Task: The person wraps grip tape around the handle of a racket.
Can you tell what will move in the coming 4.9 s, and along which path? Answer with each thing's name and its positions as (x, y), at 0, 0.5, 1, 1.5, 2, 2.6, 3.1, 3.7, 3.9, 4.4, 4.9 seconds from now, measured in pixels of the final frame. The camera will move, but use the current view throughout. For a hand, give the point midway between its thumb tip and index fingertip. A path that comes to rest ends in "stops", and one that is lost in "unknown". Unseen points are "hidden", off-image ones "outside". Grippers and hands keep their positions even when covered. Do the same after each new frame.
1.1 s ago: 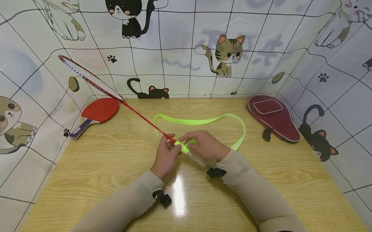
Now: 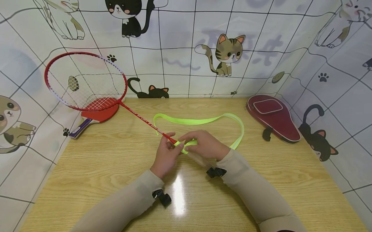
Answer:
red badminton racket: (125, 106) (123, 110) (123, 112) (123, 109) (124, 101) (123, 102) (124, 99) (127, 100) stops

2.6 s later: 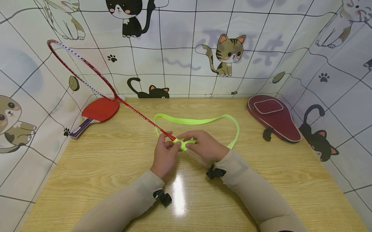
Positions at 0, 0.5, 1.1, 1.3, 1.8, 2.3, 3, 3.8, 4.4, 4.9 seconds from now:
red badminton racket: (123, 102) (125, 99) (127, 100) stops

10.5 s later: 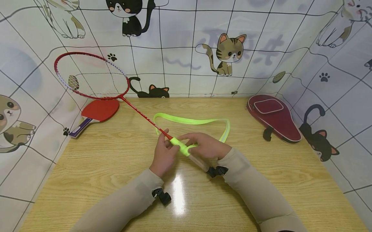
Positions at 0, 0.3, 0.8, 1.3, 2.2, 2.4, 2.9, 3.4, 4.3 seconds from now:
neon yellow-green grip tape: (203, 122) (203, 122) (202, 122) (202, 123) (201, 124) (200, 124) (200, 125) (198, 125) (197, 126)

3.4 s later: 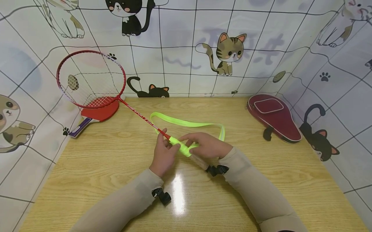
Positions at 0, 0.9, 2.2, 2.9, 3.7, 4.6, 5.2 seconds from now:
neon yellow-green grip tape: (198, 125) (197, 126) (195, 128) (194, 128) (193, 129) (191, 130) (190, 130)

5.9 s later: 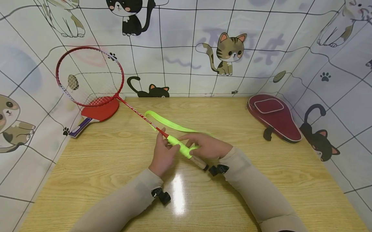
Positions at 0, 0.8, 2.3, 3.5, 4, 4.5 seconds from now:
neon yellow-green grip tape: (188, 130) (185, 129) (183, 128) (187, 121) stops

